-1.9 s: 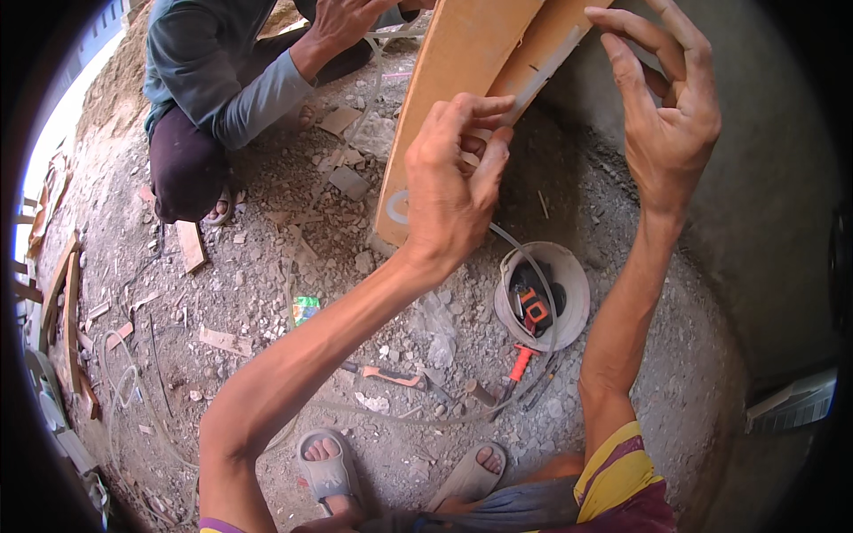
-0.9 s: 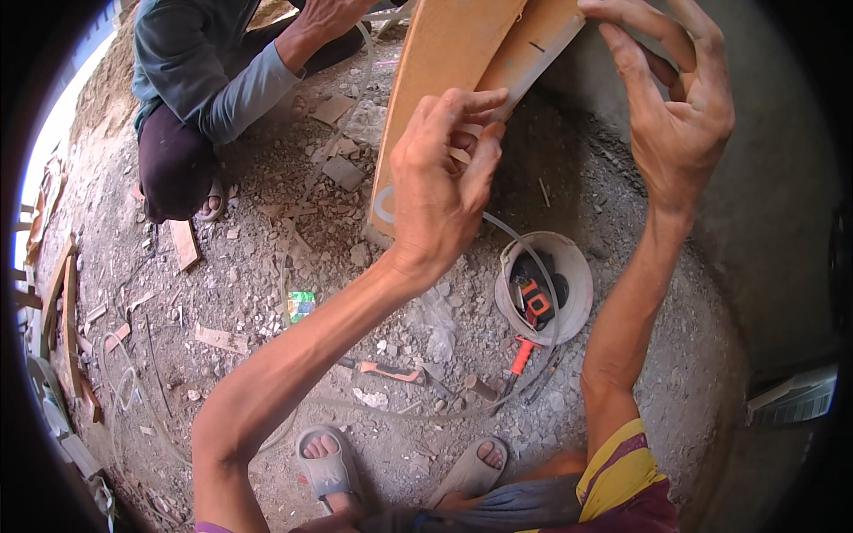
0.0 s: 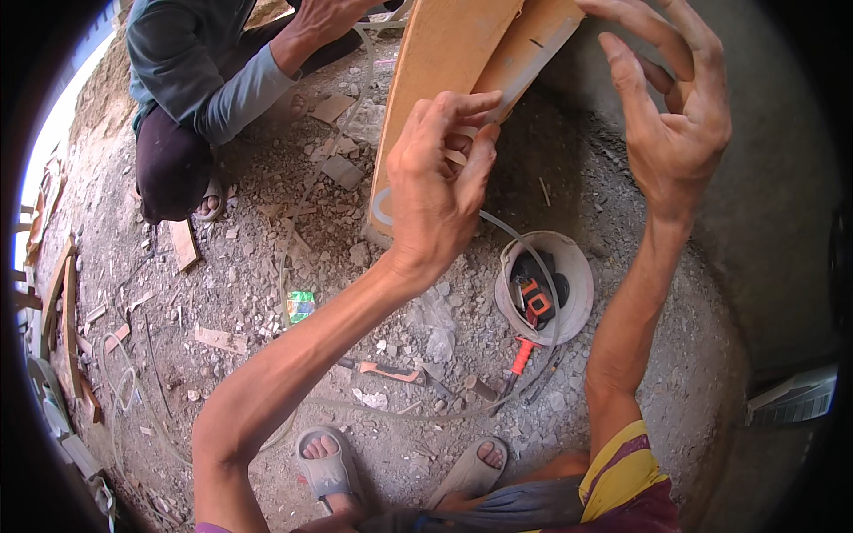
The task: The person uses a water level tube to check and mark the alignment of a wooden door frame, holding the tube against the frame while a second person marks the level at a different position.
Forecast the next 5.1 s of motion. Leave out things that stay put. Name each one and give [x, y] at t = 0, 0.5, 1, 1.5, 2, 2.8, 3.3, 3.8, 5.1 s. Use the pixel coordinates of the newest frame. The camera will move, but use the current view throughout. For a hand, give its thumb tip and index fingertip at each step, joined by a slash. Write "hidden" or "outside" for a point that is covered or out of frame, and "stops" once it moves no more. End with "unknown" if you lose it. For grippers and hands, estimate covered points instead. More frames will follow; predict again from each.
right hand: [617, 30]/outside [623, 44]/outside [616, 47]/outside [603, 46]/outside [608, 28]/outside [605, 45]/[599, 3] [600, 52]/[588, 18] [641, 49]/[608, 7] [605, 33]/[606, 12]

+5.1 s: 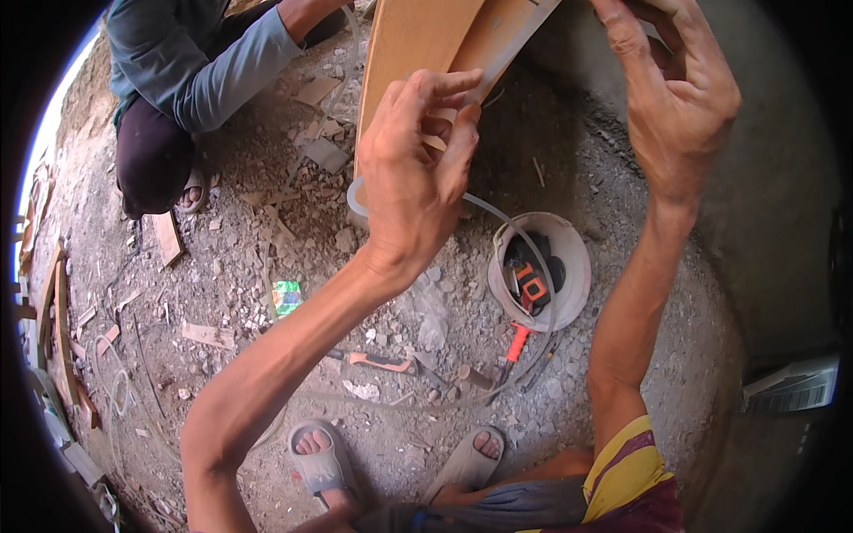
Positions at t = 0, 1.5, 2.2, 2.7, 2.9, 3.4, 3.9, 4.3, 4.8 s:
clear plastic water level tube: [488, 207] [484, 205] [488, 205] [476, 214] [473, 217] [473, 222] stops
right hand: outside [607, 13]/outside [602, 10]/outside outside outside outside outside unknown

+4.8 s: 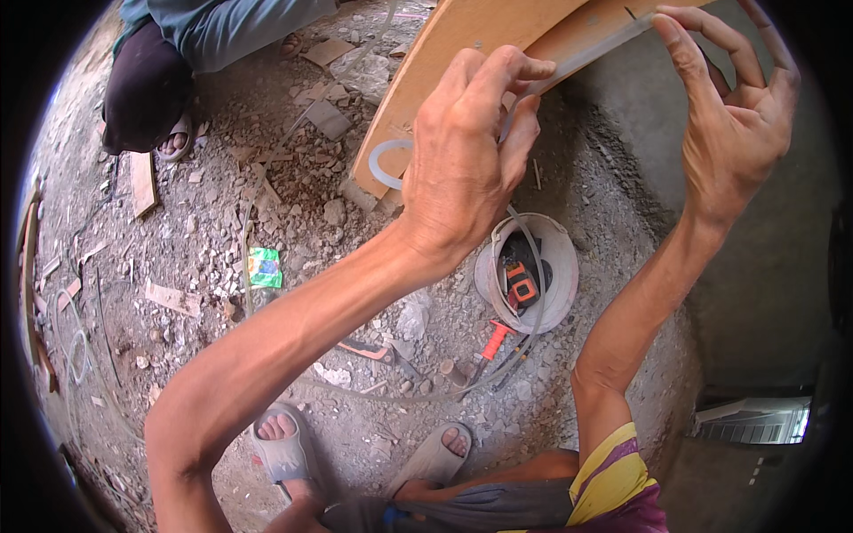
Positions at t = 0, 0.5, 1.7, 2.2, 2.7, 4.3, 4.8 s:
clear plastic water level tube: [516, 216] [514, 214] [511, 223] [510, 222] [509, 219] [550, 195] [550, 198]
left hand: [529, 104]/[542, 72] [522, 106]/[553, 47] [509, 125]/[608, 55] [514, 129]/[617, 62] [510, 124]/[608, 59] [536, 109]/[633, 57] [503, 102]/[571, 40]

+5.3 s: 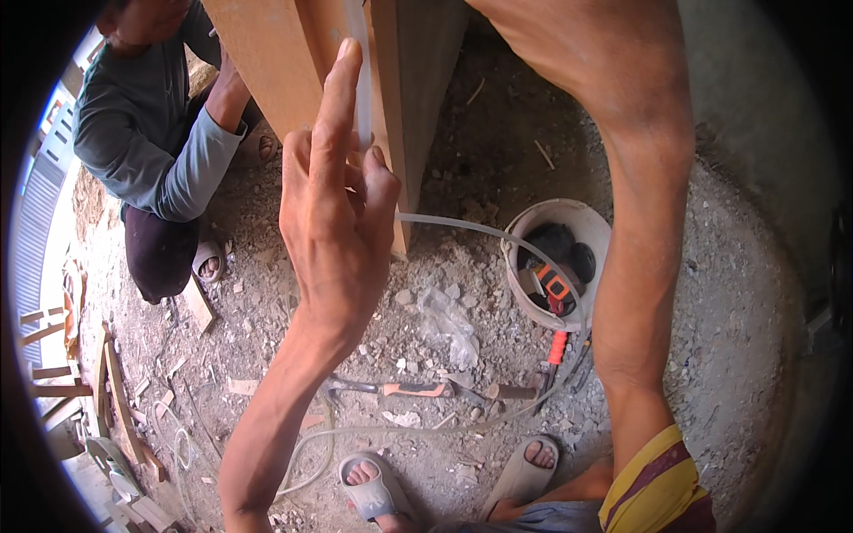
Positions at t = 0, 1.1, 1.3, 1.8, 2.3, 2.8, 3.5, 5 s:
clear plastic water level tube: [458, 223] [453, 224] [451, 224] [451, 225] [448, 227] [449, 226] [449, 227] [422, 237]
left hand: [362, 155]/[346, 65] [362, 155]/[348, 64] [364, 153]/[349, 65] [362, 152]/[348, 63] [361, 154]/[346, 63] [357, 153]/[345, 65] [358, 152]/[347, 66] [365, 159]/[338, 49]

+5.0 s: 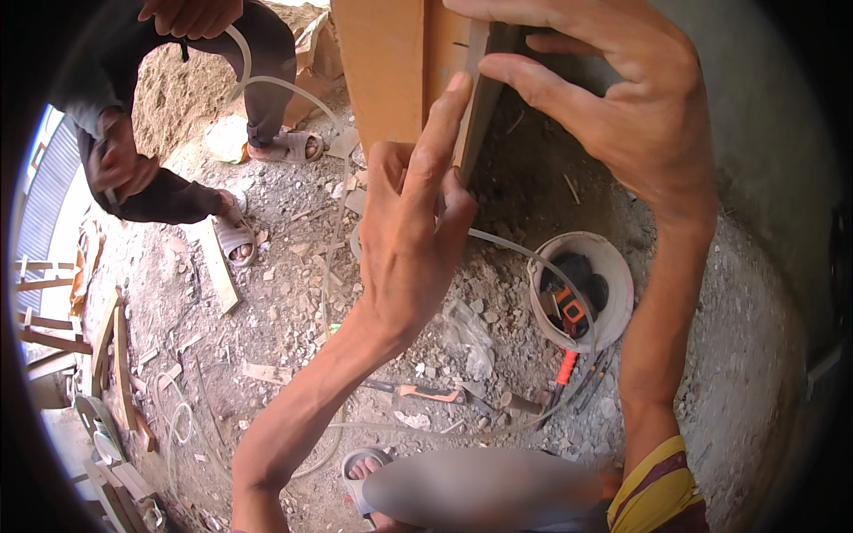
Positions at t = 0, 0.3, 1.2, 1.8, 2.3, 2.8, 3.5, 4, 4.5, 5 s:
clear plastic water level tube: [500, 240] [513, 258] [603, 372] [420, 300] outside [381, 335] [409, 295] [440, 294] [455, 280] [459, 271]
left hand: [445, 176]/[448, 87] [441, 186]/[437, 76] [487, 521]/[501, 445] [159, 151]/[248, 157] [323, 512]/[449, 424] [372, 115]/[437, 134] [432, 106]/[459, 118] [454, 112]/[455, 99] [464, 103]/[454, 96] [466, 96]/[451, 85]
right hand: [502, 42]/outside [514, 57]/outside unknown

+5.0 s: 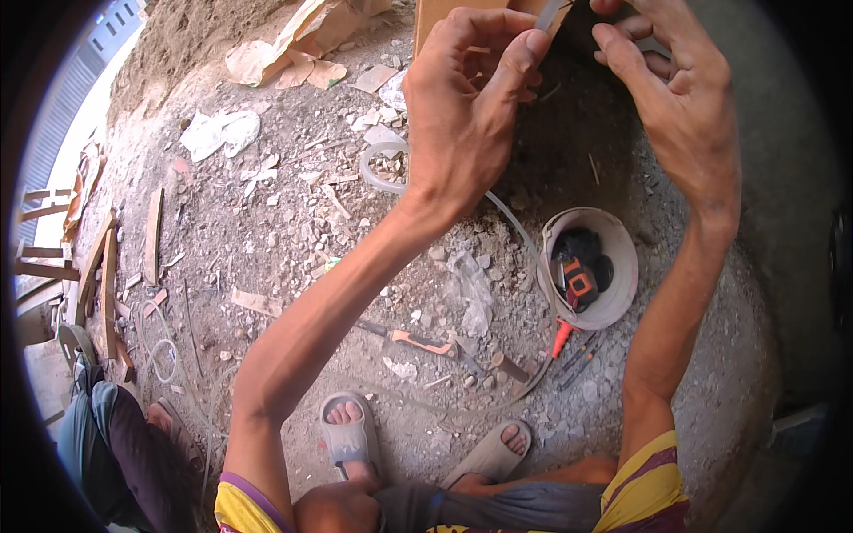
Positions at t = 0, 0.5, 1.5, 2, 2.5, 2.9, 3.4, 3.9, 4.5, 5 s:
clear plastic water level tube: [504, 209] [506, 206] [508, 207] [511, 205] [513, 204] [516, 204] [528, 203] [529, 202] [532, 219] [521, 213]
left hand: [547, 40]/[527, 29] [540, 35]/[531, 34] [540, 45]/[523, 29] [539, 31]/[527, 29] [541, 24]/[523, 29] [542, 30]/[521, 31] [552, 26]/[529, 30] [572, 28]/[549, 30] [574, 35]/[540, 21] [549, 21]/[532, 28]
right hand: [621, 36]/outside [617, 30]/outside [657, 6]/outside outside outside outside outside outside unknown

